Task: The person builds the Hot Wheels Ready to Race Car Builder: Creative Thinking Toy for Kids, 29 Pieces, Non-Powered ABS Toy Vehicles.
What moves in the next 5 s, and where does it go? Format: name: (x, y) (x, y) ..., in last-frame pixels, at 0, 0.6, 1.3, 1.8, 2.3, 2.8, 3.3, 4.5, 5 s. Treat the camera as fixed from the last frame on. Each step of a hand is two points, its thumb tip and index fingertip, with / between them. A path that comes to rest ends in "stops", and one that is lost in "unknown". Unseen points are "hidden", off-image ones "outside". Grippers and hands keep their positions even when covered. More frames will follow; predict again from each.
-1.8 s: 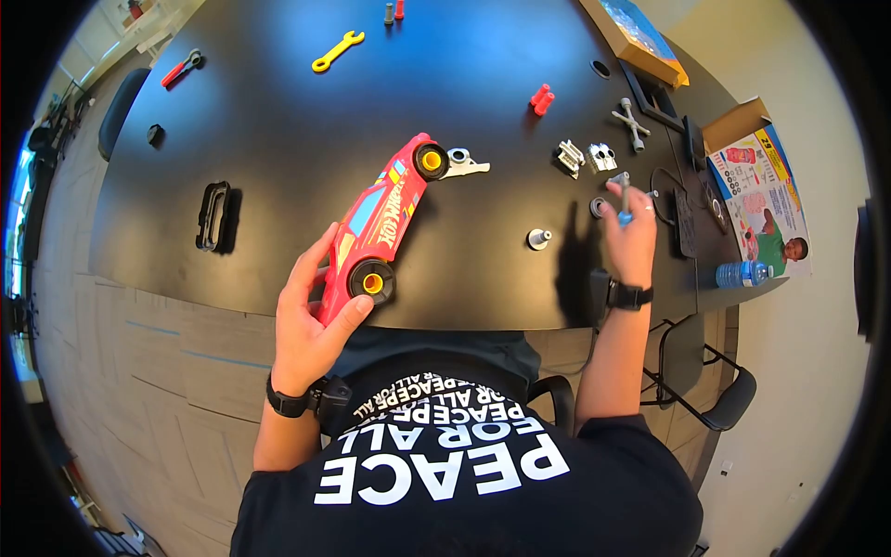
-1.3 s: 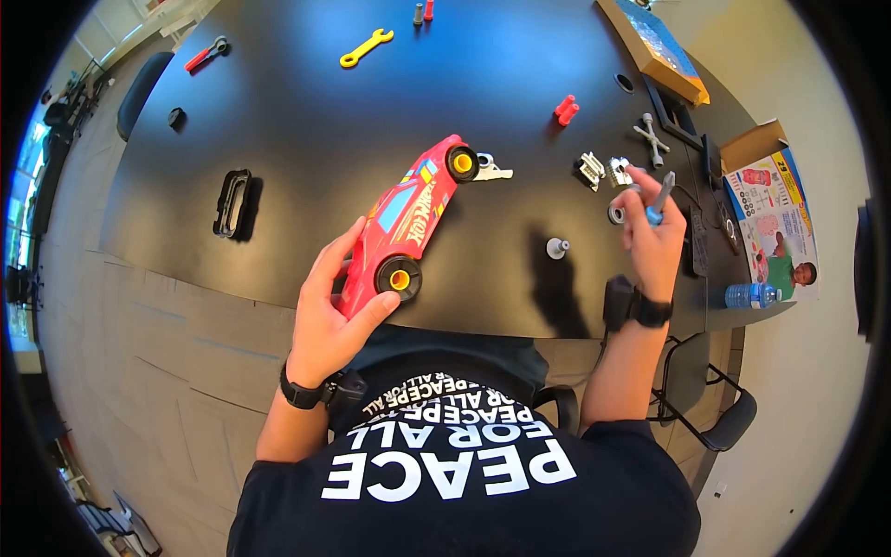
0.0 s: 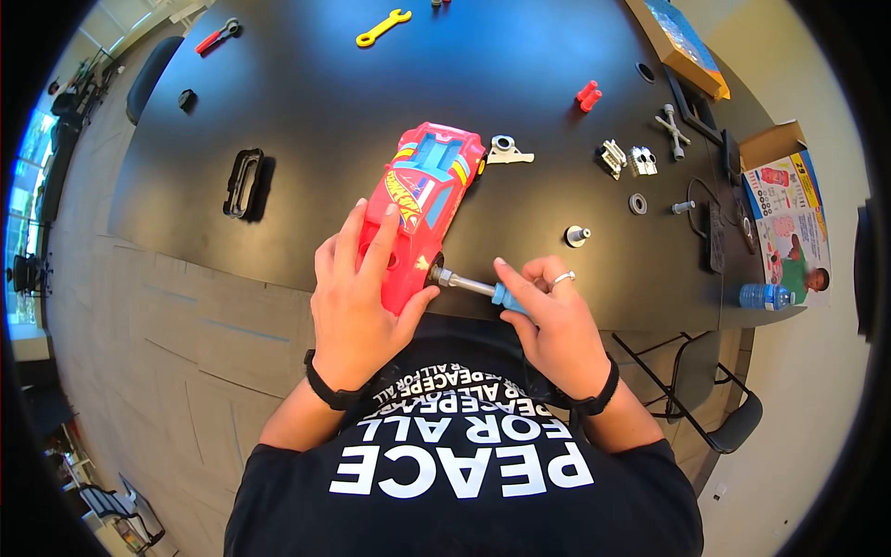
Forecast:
red Hot Wheels toy car: (420, 212) (419, 212) hidden hidden hidden (424, 214) (431, 215) (442, 240) (446, 243)
blue-handled toy screwdriver: (497, 292) (494, 295) (490, 301) (486, 304) (487, 303) (487, 302) (584, 273) (681, 211) (614, 240)
small gray bolt: (441, 276) (438, 276) (437, 277) (437, 278) (437, 277) (438, 279) (436, 286) (402, 301) (390, 284)
gray ring hubcap: (638, 203) (638, 203) (638, 203) (638, 203) (638, 203) (638, 203) (638, 203) (649, 206) (567, 250)
right hand: (507, 309)/(496, 266) (493, 302)/(512, 251) (486, 304)/(507, 244) (485, 308)/(499, 255) (480, 308)/(488, 269) (479, 308)/(484, 288) (563, 275)/(576, 262) (646, 199)/(650, 190) (559, 243)/(564, 220)

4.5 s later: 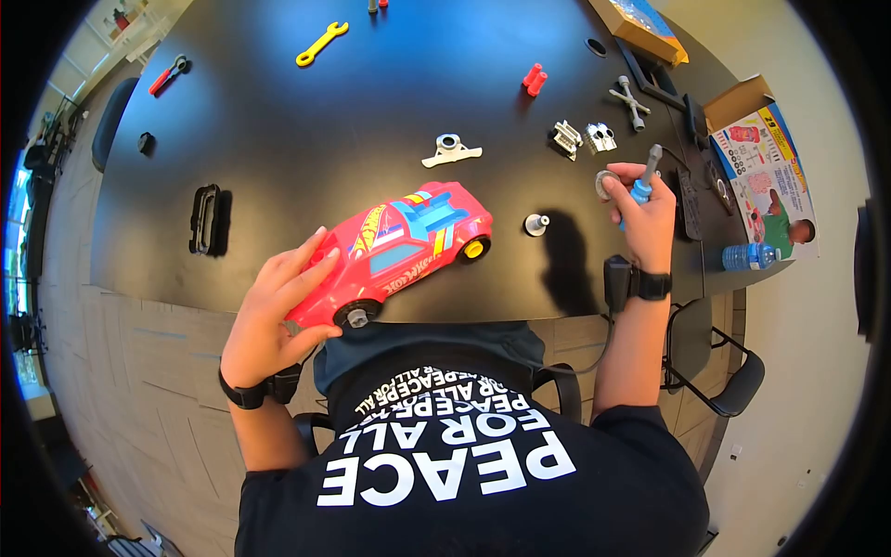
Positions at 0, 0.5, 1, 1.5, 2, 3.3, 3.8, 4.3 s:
red Hot Wheels toy car: (391, 251) (394, 254) (391, 250) (387, 246) (381, 229) (387, 236) stops
blue-handled toy screwdriver: (643, 184) (565, 227) (531, 229) (515, 241) (563, 230) (590, 186) (648, 194) (664, 188)
small gray bolt: (358, 317) (341, 303) (338, 288) (337, 282) (329, 267) (339, 286) stops
small gray bolt: (647, 179) (647, 179) (647, 179) (647, 179) (647, 179) (647, 179) (654, 175) (628, 158)
gray ring hubcap: (606, 184) (505, 247) (489, 247) (474, 236) (469, 211) stops
large gray flanged screw: (536, 224) (536, 224) (536, 224) (536, 224) (536, 224) (560, 188) stops
left hand: (341, 332)/(336, 248) (332, 328)/(329, 242) (325, 309)/(331, 230) (322, 303)/(329, 226) (314, 289)/(319, 220) (329, 310)/(320, 232) stops
right hand: (604, 177)/(607, 166) (507, 237)/(509, 213) (491, 240)/(491, 214) (477, 251)/(464, 218) (518, 223)/(533, 180) (562, 182)/(561, 181) (627, 184)/(639, 174) (633, 168)/(626, 151)

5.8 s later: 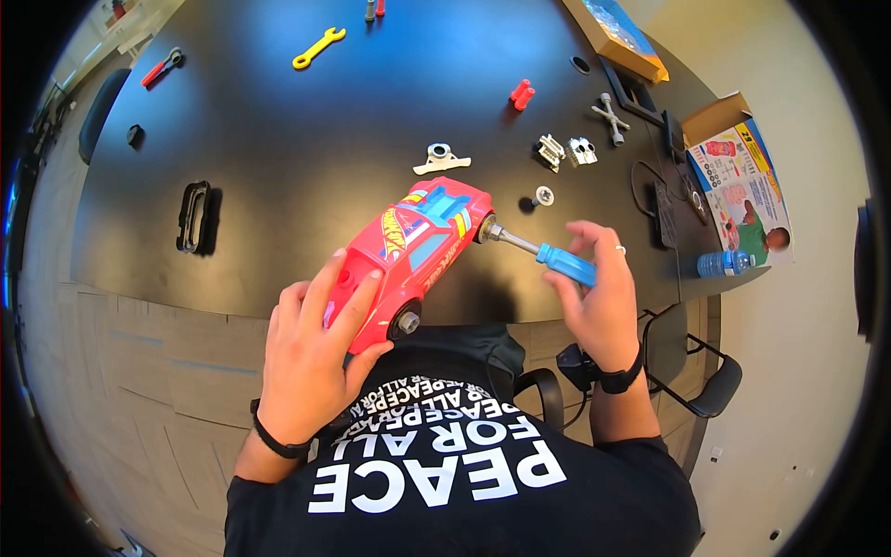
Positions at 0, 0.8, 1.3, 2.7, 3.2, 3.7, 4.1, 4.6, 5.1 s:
red Hot Wheels toy car: (409, 253) (409, 255) hidden (406, 252) (390, 238) (326, 266) (324, 274) (331, 272) (336, 270)
blue-handled toy screwdriver: (544, 253) (536, 262) (538, 262) (527, 266) (538, 232) (444, 147) (441, 208) (436, 238) (567, 202)
small gray bolt: (409, 322) (415, 324) hidden (413, 322) (361, 290) (261, 266) (262, 246) (271, 238) (274, 232)
small gray bolt: (493, 230) (495, 235) (495, 235) (491, 241) (467, 182) (350, 177) (355, 200) (370, 203) (382, 199)
gray ring hubcap: (486, 228) (489, 232) hidden hidden (457, 184) (354, 184) hidden hidden hidden
silver bumper piece: (441, 160) (441, 160) (441, 160) (441, 160) (441, 160) (435, 161) (424, 211) (399, 245) (413, 246)
right hand: (547, 265)/(574, 218) (541, 264)/(573, 210) (539, 264)/(569, 208) (515, 267)/(521, 261) (512, 230)/(522, 213) (434, 157)/(450, 148) (431, 215)/(424, 195) (410, 254)/(397, 231) (537, 194)/(551, 174)

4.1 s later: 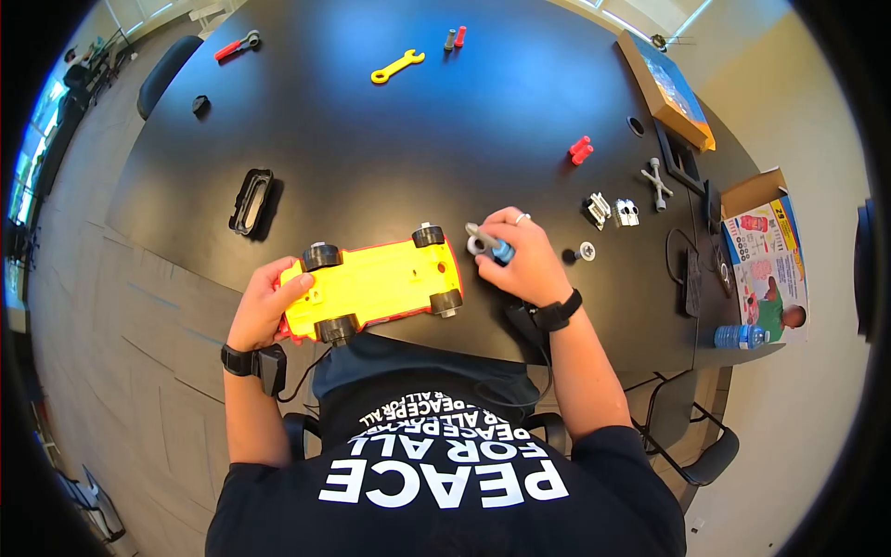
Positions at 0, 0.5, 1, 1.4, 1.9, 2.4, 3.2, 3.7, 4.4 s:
blue-handled toy screwdriver: (493, 246) (486, 273) (607, 260) (541, 271) (488, 282) (508, 271) (485, 259) (485, 251) (476, 239)
small gray bolt: (319, 246) (329, 240) (333, 236) stops
small gray bolt: (426, 226) (438, 232) (444, 230) (445, 230) (445, 232) (444, 229) (439, 224) stops
large gray flanged screw: (586, 251) (586, 251) (585, 251) (494, 267) (458, 276) (453, 272) (449, 268) (451, 262) (443, 262)
silver bumper piece: (477, 246) (452, 274) (461, 276) (465, 276) (463, 280) (467, 275) (463, 269) (463, 264) hidden
left hand: (308, 269)/(316, 272) (315, 262)/(315, 268) stops
right hand: (483, 251)/(480, 231) (458, 283)/(452, 260) (581, 249)/(597, 231) (494, 279)/(501, 244) (467, 287)/(462, 256) (530, 278)/(522, 260) (481, 254)/(509, 244) (503, 255)/(523, 245) (475, 261)/(484, 251)

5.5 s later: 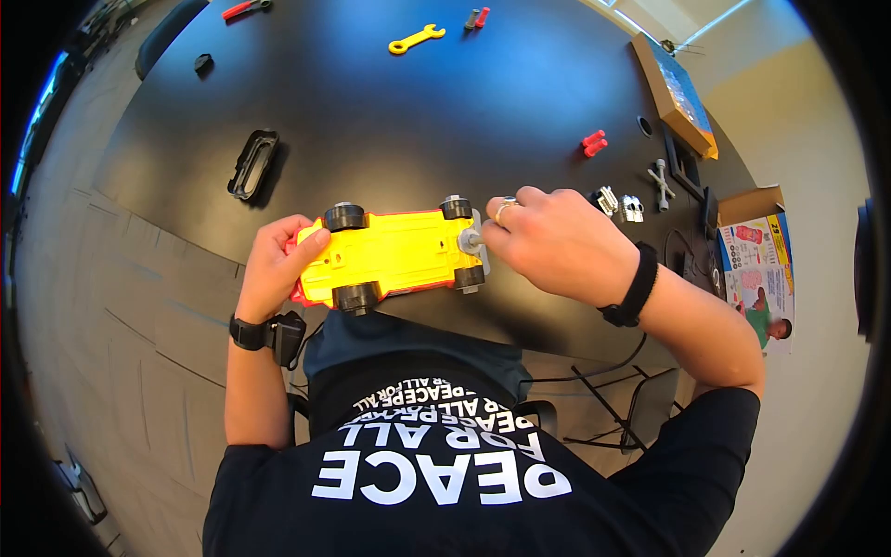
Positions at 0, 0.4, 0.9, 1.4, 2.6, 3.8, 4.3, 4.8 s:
red Hot Wheels toy car: (391, 253) (405, 228) (496, 232) (493, 234) (499, 241) (508, 244) stops
blue-handled toy screwdriver: (486, 233) (611, 225) (592, 279) (600, 280) (572, 259) (506, 234) (586, 193) (592, 164)
small gray bolt: (343, 203) (356, 221) (464, 272) (460, 272) (476, 283) stops
small gray bolt: (454, 198) (487, 178) (569, 280) (561, 284) (569, 301) stops
large gray flanged screw: (471, 241) (490, 220) hidden hidden hidden hidden hidden hidden
silver bumper piece: (477, 244) (500, 210) hidden hidden hidden hidden hidden hidden
chrome engine piece with pipes: (604, 201) (604, 201) (604, 201) (604, 201) (547, 254) hidden (565, 255) (565, 255)
chrome engine piece with two holes: (632, 209) (632, 209) (632, 209) (632, 209) (632, 209) (461, 234) stops
left hand: (327, 229)/(324, 239) (348, 250)/(343, 220) (410, 241)/(430, 230) (416, 257)/(431, 236) (433, 266)/(450, 233) (450, 248)/(471, 202) stops
right hand: (509, 243)/(506, 237) (600, 231)/(612, 231) (575, 265)/(571, 240) (574, 268)/(580, 262) (553, 257)/(555, 245) (475, 247)/(488, 208) (555, 185)/(557, 171) (580, 167)/(587, 139)

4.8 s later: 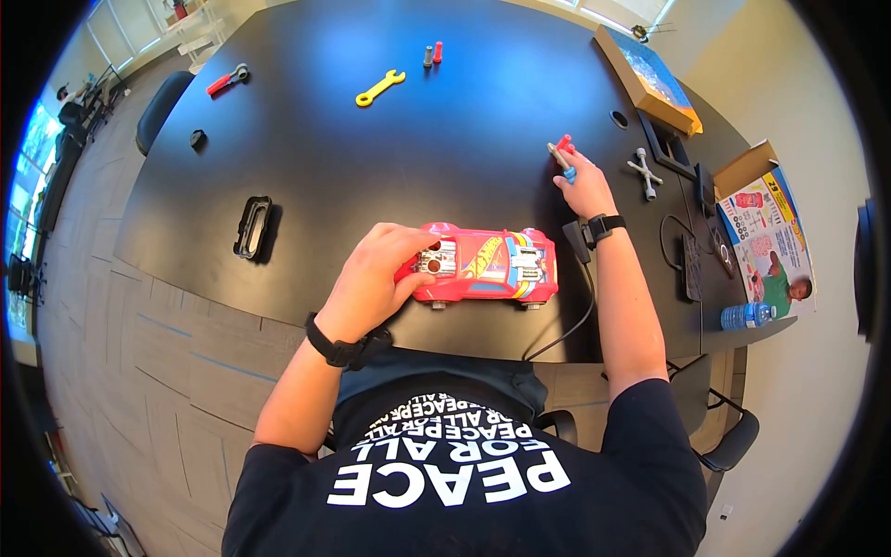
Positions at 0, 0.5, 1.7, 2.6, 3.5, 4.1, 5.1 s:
blue-handled toy screwdriver: (567, 170) (539, 223) (442, 227) (440, 234) (614, 150) (568, 137) (506, 227)
red plastic bolt: (568, 149) (488, 223) hidden (439, 247) stops
red plastic bolt: (562, 143) (562, 143) (562, 143) (562, 143) (562, 143) (536, 134) (439, 266)
left hand: (424, 273)/(433, 231) (449, 270)/(458, 213) (441, 243)/(439, 229) (439, 234)/(434, 171) (415, 294)/(406, 221) (392, 274)/(375, 226) (453, 276)/(440, 191)
right hand: (555, 176)/(557, 147) (502, 231)/(492, 221) (458, 225)/(451, 207) (432, 218)/(442, 195) (594, 123)/(596, 125) (545, 138)/(548, 131) (490, 224)/(492, 177)

